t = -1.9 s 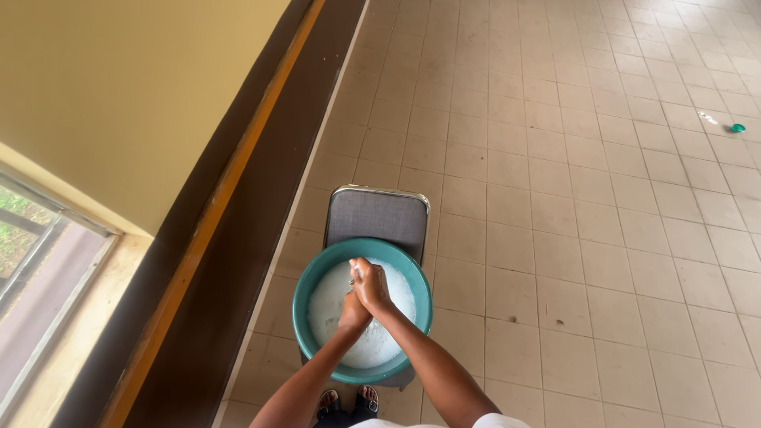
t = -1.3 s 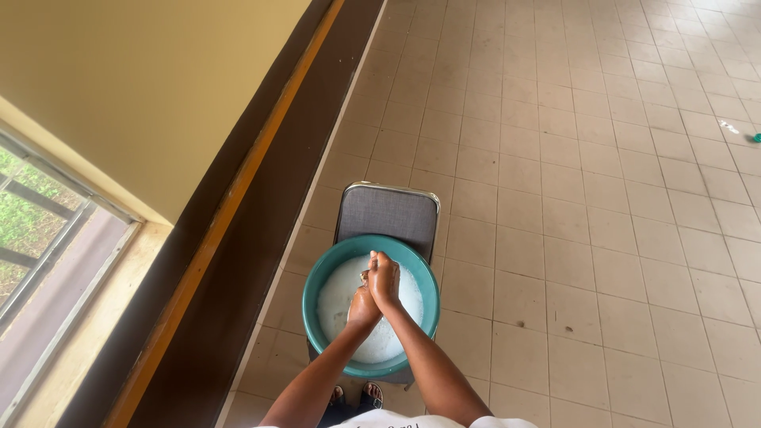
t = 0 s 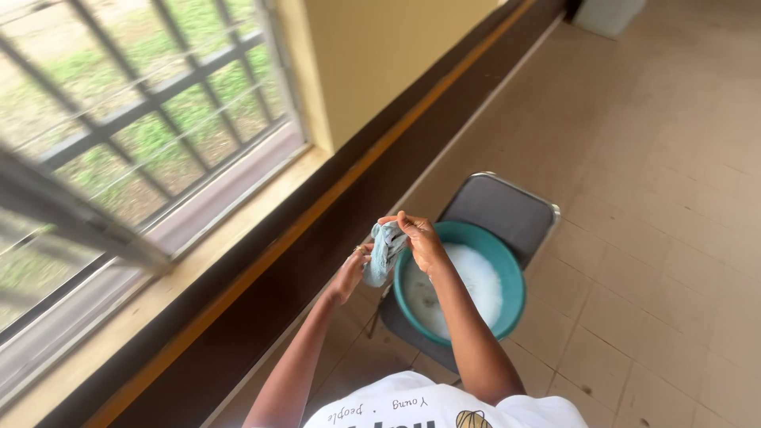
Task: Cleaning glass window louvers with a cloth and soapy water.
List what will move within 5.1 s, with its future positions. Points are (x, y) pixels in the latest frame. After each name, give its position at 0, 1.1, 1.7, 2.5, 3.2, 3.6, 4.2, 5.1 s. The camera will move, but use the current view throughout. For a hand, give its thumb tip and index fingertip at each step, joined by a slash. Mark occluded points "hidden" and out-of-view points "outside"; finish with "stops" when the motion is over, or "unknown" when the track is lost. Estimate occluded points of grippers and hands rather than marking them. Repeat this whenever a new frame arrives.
light blue cloth: (382, 253) (212, 349) outside outside outside outside outside outside
left hand: (368, 256)/(379, 249) (124, 405)/(134, 391) outside outside outside outside outside outside
right hand: (402, 211)/(382, 223) (264, 261)/(257, 269) (210, 291)/(216, 300) outside outside outside outside outside

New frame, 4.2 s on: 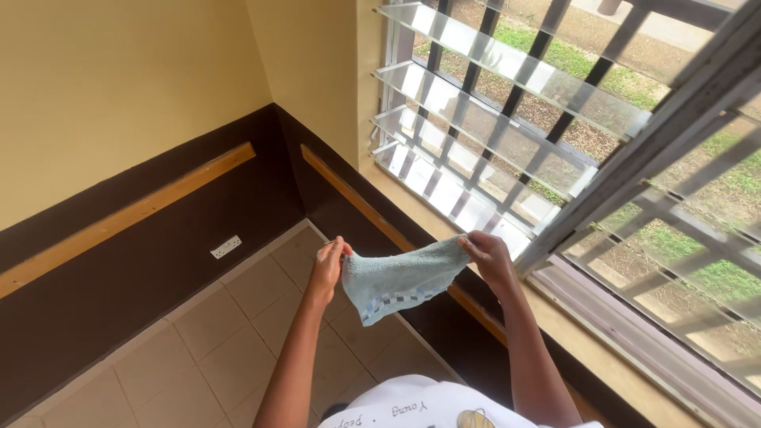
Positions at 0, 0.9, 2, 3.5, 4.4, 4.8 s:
light blue cloth: (401, 279) (411, 208) (444, 194) (474, 194) (497, 219) (481, 203)
left hand: (341, 240)/(348, 254) (390, 152)/(399, 168) (438, 139)/(444, 155) (422, 128)/(414, 137) (401, 101)/(400, 101) (398, 106)/(400, 110)
right hand: (460, 241)/(458, 244) (464, 209)/(464, 213) (501, 221)/(512, 216) (456, 151)/(478, 157) (490, 180)/(504, 203) (475, 159)/(503, 163)

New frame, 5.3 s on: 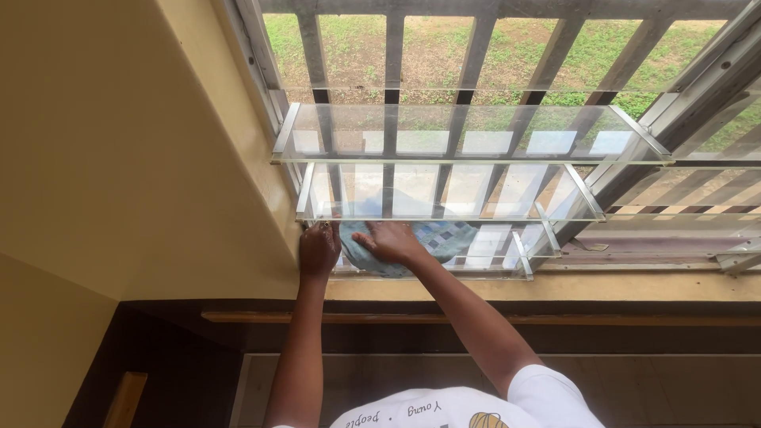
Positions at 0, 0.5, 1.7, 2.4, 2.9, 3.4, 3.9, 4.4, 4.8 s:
light blue cloth: (402, 238) (457, 246) (379, 242) (359, 231) (371, 233) (460, 237) (441, 242) (398, 234) (441, 241)
left hand: (336, 220)/(335, 223) (329, 222)/(331, 227) (336, 251)/(338, 259) (311, 257)/(323, 262) (309, 254)/(322, 254) (316, 256)/(325, 255) (348, 243)/(345, 247) (345, 226)/(339, 237) (341, 223)/(339, 236)
right hand: (353, 234)/(371, 229) (413, 242)/(419, 224) (337, 254)/(323, 232) (311, 231)/(321, 231) (330, 223)/(336, 226) (411, 222)/(421, 230) (394, 221)/(412, 222) (354, 240)/(356, 226) (400, 234)/(410, 247)

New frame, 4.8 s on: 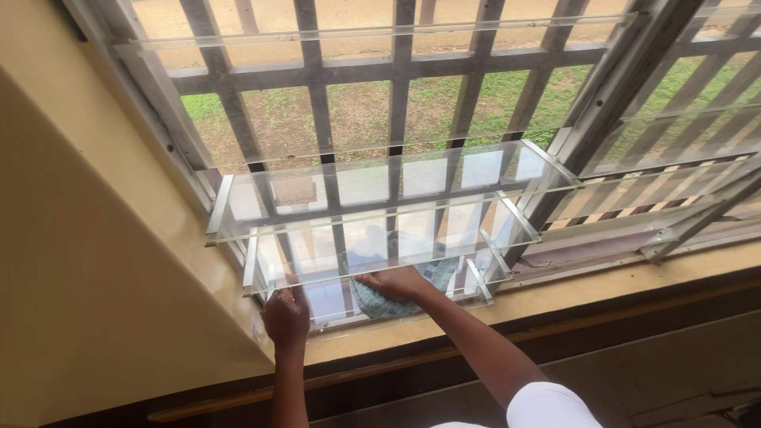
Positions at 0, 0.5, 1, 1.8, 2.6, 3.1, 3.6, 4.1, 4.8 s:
light blue cloth: (400, 276) (469, 274) (474, 270) (472, 273) (508, 330) (472, 287) (445, 269) (438, 292) (445, 266)
left hand: (296, 278)/(297, 291) (302, 278)/(301, 305) (302, 288)/(300, 303) (300, 277)/(299, 301) (315, 272)/(308, 290) (352, 261)/(345, 271) (351, 262)/(343, 280) stops
right hand: (359, 277)/(371, 287) (430, 258)/(437, 240) (447, 243)/(465, 229) (454, 258)/(471, 250) (539, 310)/(534, 296) (505, 274)/(489, 259) (478, 252)/(464, 237) (469, 272)/(450, 263) (476, 255)/(459, 242)

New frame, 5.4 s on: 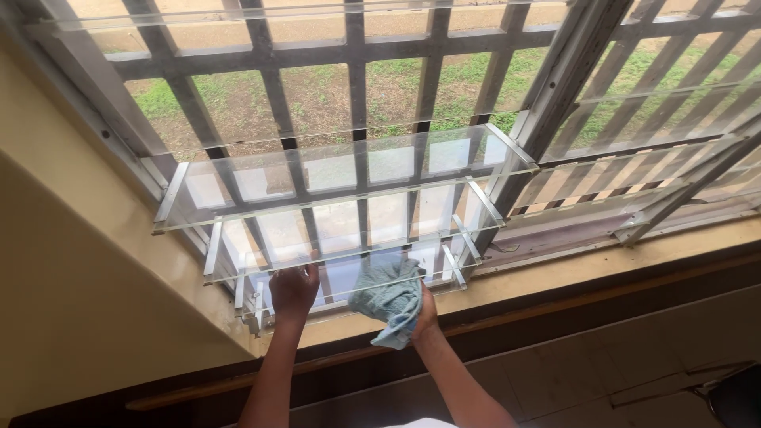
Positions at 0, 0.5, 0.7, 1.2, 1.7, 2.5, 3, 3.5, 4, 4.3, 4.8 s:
light blue cloth: (390, 297) (402, 274) (384, 266) (343, 293) (383, 294) (315, 285) (331, 317) (337, 274) (299, 274) (293, 284) (294, 314)
left hand: (310, 263)/(307, 276) (311, 260)/(309, 277) (309, 259)/(308, 276) (306, 257)/(305, 269) (264, 264)/(262, 287) (262, 269)/(260, 289) (259, 269)/(257, 287) (261, 270)/(258, 291) (260, 269)/(257, 291) (259, 267)/(260, 285) (256, 266)/(253, 284)
right hand: (414, 274)/(392, 268) (434, 258)/(417, 250) (408, 250)/(390, 240) (357, 263)/(337, 260) (405, 269)/(380, 260) (340, 263)/(318, 261) (349, 283)/(324, 279) (360, 262)/(345, 257) (311, 252)/(292, 257) (297, 260)/(281, 268) (293, 282)/(274, 282)

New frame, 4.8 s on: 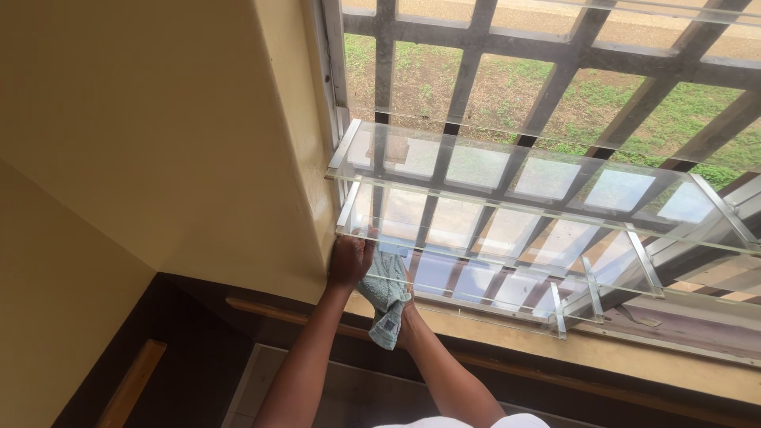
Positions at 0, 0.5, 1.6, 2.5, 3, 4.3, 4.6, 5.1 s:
light blue cloth: (385, 289) (394, 307) (548, 353) (462, 278) (386, 277) (542, 314) (464, 298) (503, 296)
left hand: (376, 233)/(366, 248) (377, 233)/(371, 251) (373, 232)/(364, 254) (348, 280)/(340, 267) (338, 279)/(339, 262) (372, 238)/(368, 248) (371, 238)/(368, 259) (371, 236)/(364, 254)
right hand: (395, 259)/(378, 252) (415, 279)/(395, 275) (545, 285)/(520, 279) (436, 253)/(441, 276) (347, 252)/(353, 247) (516, 287)/(529, 280) (431, 272)/(441, 278) (482, 270)/(480, 268)

